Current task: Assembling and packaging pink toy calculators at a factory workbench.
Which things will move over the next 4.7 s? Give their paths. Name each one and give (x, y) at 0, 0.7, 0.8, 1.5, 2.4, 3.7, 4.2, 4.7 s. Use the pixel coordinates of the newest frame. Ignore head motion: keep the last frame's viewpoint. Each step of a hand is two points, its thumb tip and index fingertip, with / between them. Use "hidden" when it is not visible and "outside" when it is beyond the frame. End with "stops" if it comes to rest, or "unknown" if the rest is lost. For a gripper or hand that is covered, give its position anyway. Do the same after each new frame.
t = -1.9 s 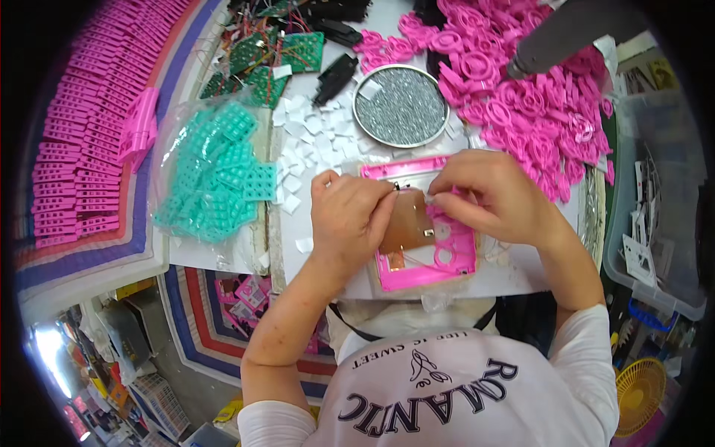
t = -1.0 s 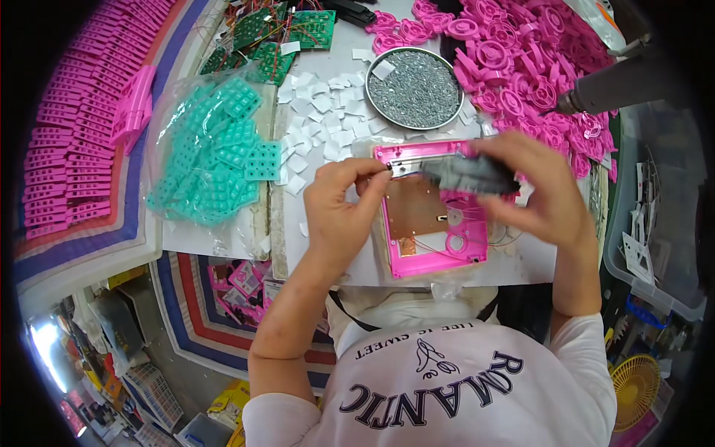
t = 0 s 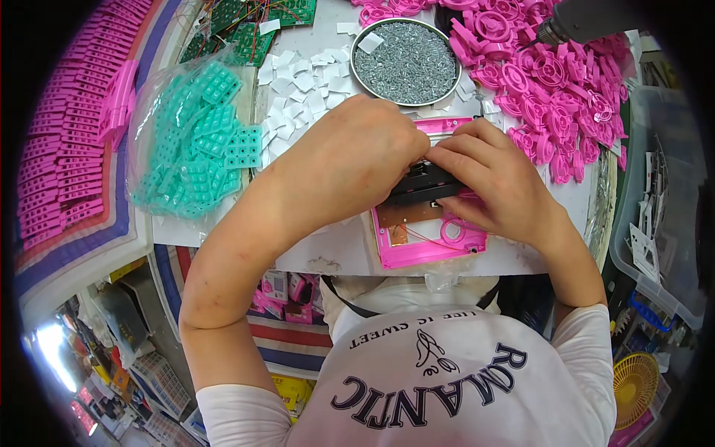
black plastic mechanism: (425, 184) (428, 191) (428, 191) (409, 201) (421, 194) (422, 194) (423, 196) (417, 200)
left hand: (403, 167)/(403, 159) (407, 211)/(407, 173) (408, 212)/(407, 172) (401, 174)/(389, 187) (390, 177)/(389, 169) (402, 184)/(399, 176) (403, 182)/(404, 173) (399, 195)/(411, 180)
right hand: (454, 197)/(433, 155) (445, 211)/(420, 166) (444, 212)/(418, 168) (444, 208)/(414, 178) (455, 210)/(425, 162) (453, 209)/(428, 164) (453, 208)/(428, 165) (454, 208)/(428, 185)

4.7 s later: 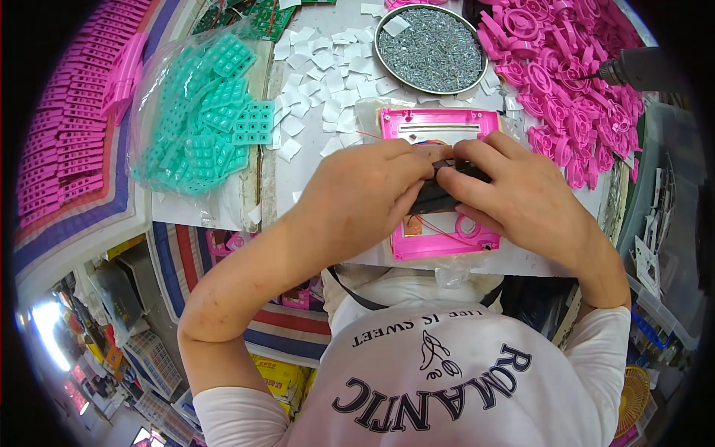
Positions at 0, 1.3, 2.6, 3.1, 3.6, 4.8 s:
black plastic mechanism: (436, 190) (445, 181) (468, 173) (441, 180) (440, 181) (452, 130)
gray electric screwdriver: (648, 69) (648, 69) (656, 253) (633, 215) (626, 212) hidden
left hand: (418, 183)/(432, 169) (424, 71)/(416, 61) (447, 197)/(451, 189) (423, 208)/(416, 170) (425, 206)/(417, 174) (431, 194)/(404, 125)
right hand: (473, 202)/(449, 176) (476, 204)/(476, 149) (634, 315)/(653, 192) (582, 240)/(577, 130) (509, 217)/(519, 139) (463, 101)/(464, 107)

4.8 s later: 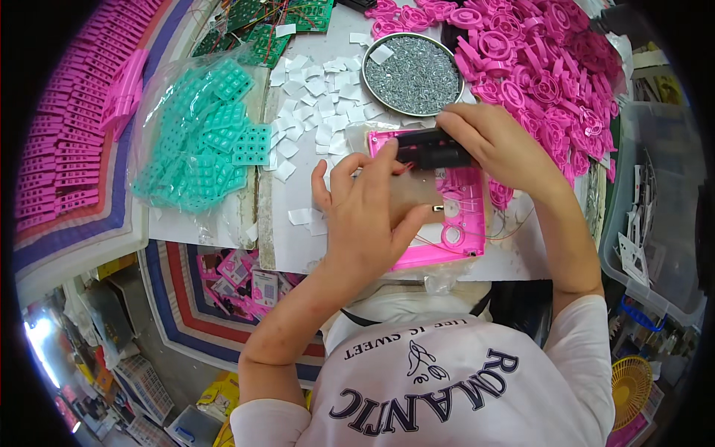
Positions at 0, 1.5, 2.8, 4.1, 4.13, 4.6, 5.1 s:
pink toy casing with circuit board: (430, 199) (430, 199) (444, 199) (238, 325) (238, 322) hidden hidden
black plastic mechanism: (432, 149) (418, 144) (435, 145) (209, 301) (212, 304) hidden hidden
gray electric screwdriver: hidden (573, 50) (588, 78) (575, 23) stops
pink round knob: hidden hidden hidden (536, 63) (539, 62) (450, 233) (451, 201)
left hand: (416, 208)/(389, 146) (427, 64)/(403, 69) (424, 163)/(428, 141) (207, 320)/(201, 294) (209, 323)/(203, 299) (445, 246)/(455, 229) (441, 254)/(445, 213)
right hand: (440, 122)/(442, 127) (567, 52)/outside (516, 84)/(506, 66) (532, 64)/(544, 59) (534, 63)/(545, 60) (459, 266)/(466, 244) (456, 194)/(462, 187)

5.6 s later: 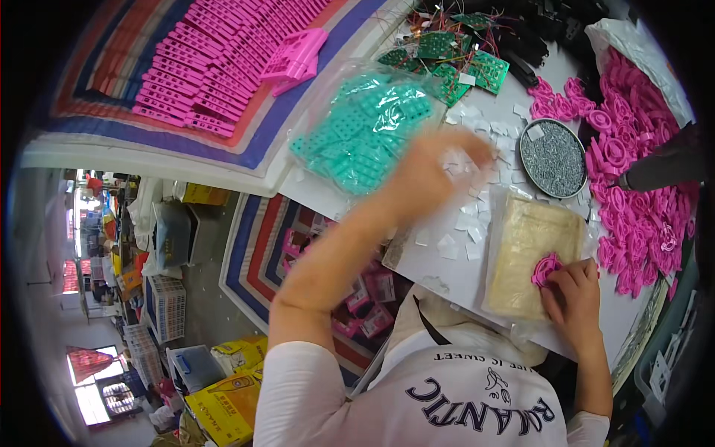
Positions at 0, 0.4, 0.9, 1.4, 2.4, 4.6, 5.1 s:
pink toy casing with keypad holes: (294, 56) (279, 59) (544, 259) (488, 240) (547, 254) (505, 219) (511, 204)
white printed faceplate: hidden hidden hidden hidden (543, 250) (494, 237) (503, 217)
left hand: (468, 163)/(470, 146) (284, 74)/(267, 73) (481, 307)/(492, 262) (470, 237)/(443, 161) (513, 231)/(521, 203) (441, 176)/(451, 165) (456, 209)/(473, 206)
right hand: (549, 289)/(554, 277) (545, 290)/(552, 281) (540, 297)/(531, 264) unknown

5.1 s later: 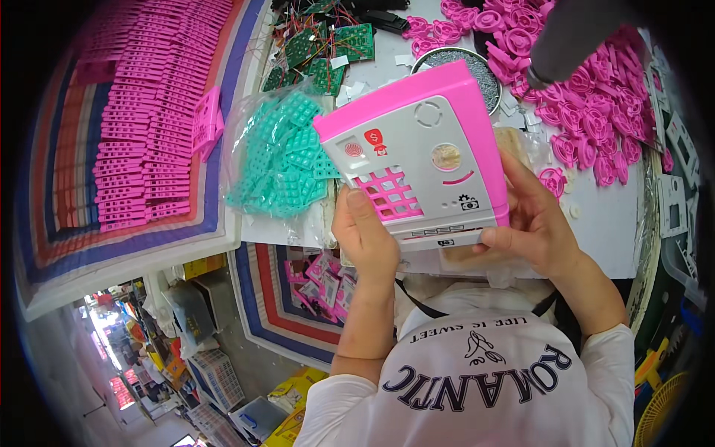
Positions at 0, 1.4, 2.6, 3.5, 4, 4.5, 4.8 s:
pink toy casing with keypad holes: (413, 156) (487, 188) (476, 191) stops
white printed faceplate: (411, 173) (482, 210) (468, 159) stops
small white plastic gear: hidden hidden (551, 230) (551, 228) (499, 250) (531, 214) (536, 219)
left hand: (351, 192)/(378, 177) (433, 237)/(447, 218) (473, 264)/(486, 221) (507, 274)/(502, 253) (499, 264)/(504, 253) (488, 217)/(498, 198) (485, 218)/(498, 201)
right hand: (484, 239)/(480, 144) (531, 230)/(531, 208) (550, 194)/(549, 175) (563, 230)/(559, 218) (507, 250)/(509, 235) (537, 208)/(542, 204) (542, 214)/(547, 210)

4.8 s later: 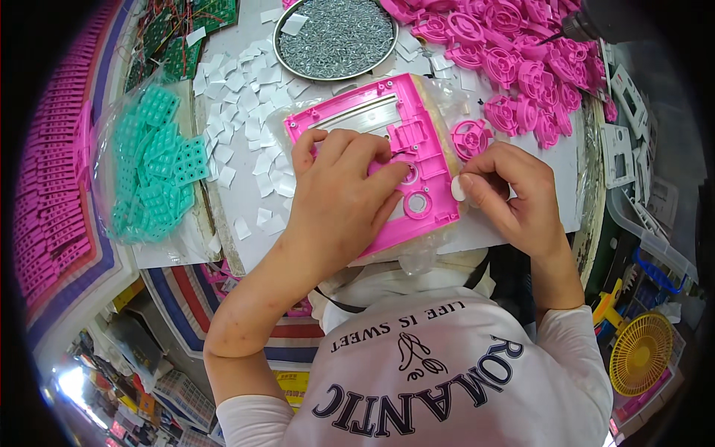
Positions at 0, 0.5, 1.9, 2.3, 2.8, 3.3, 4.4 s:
small white plastic gear: (458, 188) (459, 188) (460, 180) (459, 181) (412, 178) (409, 175) (413, 171)
left hand: (390, 193)/(404, 171) (390, 193)/(402, 172) (391, 193)/(404, 171) (389, 194)/(402, 174) (386, 203)/(380, 164) (390, 197)/(386, 169) (389, 207)/(402, 182)
right hand: (466, 181)/(472, 175) (468, 180)/(472, 174) (469, 172)/(474, 167) (468, 174)/(474, 166) (423, 172)/(433, 163) (419, 167)/(430, 156) (423, 161)/(427, 141)

